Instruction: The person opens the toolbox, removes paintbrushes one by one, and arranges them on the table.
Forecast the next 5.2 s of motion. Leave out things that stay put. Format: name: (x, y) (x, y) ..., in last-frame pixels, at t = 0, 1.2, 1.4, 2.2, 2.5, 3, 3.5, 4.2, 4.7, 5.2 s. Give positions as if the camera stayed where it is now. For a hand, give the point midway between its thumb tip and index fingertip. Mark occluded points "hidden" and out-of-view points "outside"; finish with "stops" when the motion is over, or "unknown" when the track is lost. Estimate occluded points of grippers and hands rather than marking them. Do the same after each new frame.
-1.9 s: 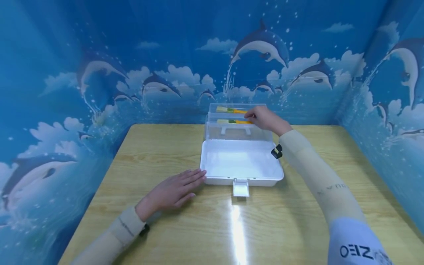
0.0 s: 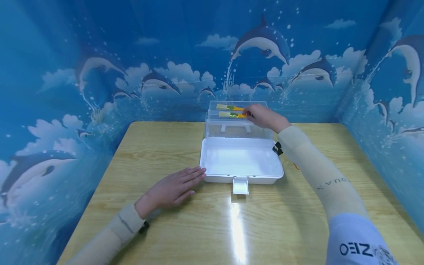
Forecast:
paintbrush with orange handle: (240, 116) (242, 114) (243, 114) (248, 114) (252, 114) (258, 114) (266, 115) (282, 119) (291, 123) (301, 131)
right hand: (243, 117) (245, 116) (246, 116) (252, 116) (256, 117) (263, 117) (271, 118) (286, 122) (294, 127) (305, 136)

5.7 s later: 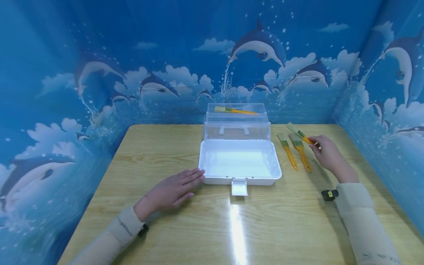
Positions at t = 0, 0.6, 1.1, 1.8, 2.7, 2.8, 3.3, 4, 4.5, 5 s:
paintbrush with orange handle: (305, 138) (312, 142) (318, 145) (320, 146) (320, 148) (318, 149) (316, 149) stops
right hand: (308, 142) (315, 146) (321, 149) (325, 150) (323, 152) (322, 152) (318, 156) stops

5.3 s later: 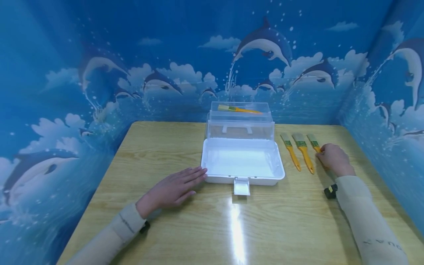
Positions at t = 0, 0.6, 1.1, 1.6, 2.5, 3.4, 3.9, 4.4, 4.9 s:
right hand: (320, 155) (314, 153) (295, 143) (273, 132) (249, 113) (241, 110) (241, 111) (241, 109) (242, 107)

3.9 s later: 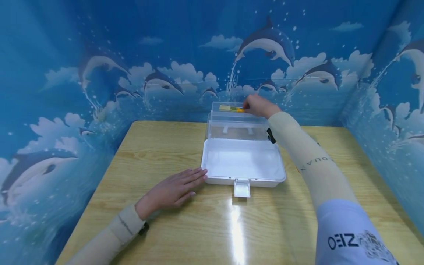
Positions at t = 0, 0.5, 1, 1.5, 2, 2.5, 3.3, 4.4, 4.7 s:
paintbrush with orange handle: (240, 110) (240, 107) (242, 106) (244, 105) (248, 105) (253, 107) (262, 113) (284, 118) (290, 121)
right hand: (243, 112) (243, 109) (243, 107) (246, 107) (251, 107) (256, 110) (266, 116) (289, 121) (294, 124)

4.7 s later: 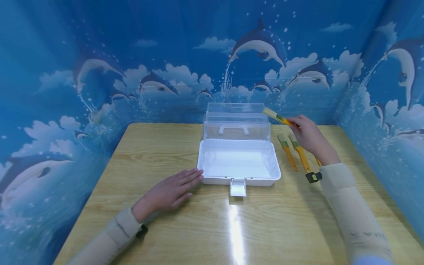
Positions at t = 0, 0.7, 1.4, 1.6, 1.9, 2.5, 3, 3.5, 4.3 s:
paintbrush with orange handle: (284, 120) (297, 131) (311, 137) (314, 138) (319, 139) (325, 142) (328, 144) (328, 145) (328, 148)
right hand: (288, 123) (301, 135) (314, 142) (317, 142) (321, 144) (328, 147) (330, 147) (330, 148) (331, 153)

